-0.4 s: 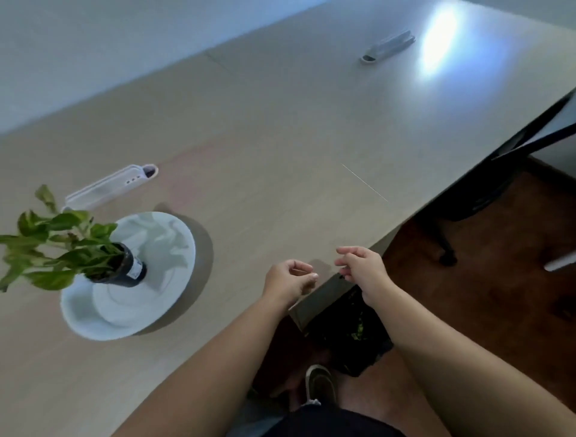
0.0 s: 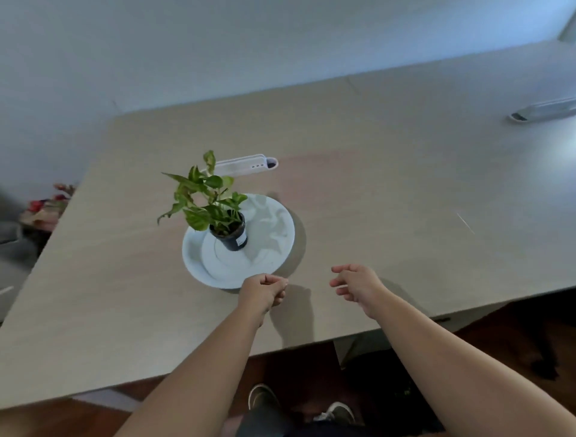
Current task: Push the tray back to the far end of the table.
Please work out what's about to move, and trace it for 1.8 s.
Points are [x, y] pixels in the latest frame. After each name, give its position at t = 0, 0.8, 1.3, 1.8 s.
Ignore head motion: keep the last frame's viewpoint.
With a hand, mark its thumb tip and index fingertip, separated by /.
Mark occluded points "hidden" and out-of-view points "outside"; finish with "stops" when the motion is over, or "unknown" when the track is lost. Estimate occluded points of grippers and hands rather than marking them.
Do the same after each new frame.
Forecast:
white round tray: [239, 241] [235, 230] [232, 206] [230, 196]
green plant in small black pot: [225, 223] [226, 211] [225, 189] [224, 180]
left hand: [287, 283]/[284, 286] [209, 274]/[211, 272] [208, 246]/[212, 242] [207, 238]/[212, 234]
right hand: [343, 279]/[334, 273] [282, 253]/[278, 250] [276, 226]/[272, 224] [273, 219]/[266, 216]

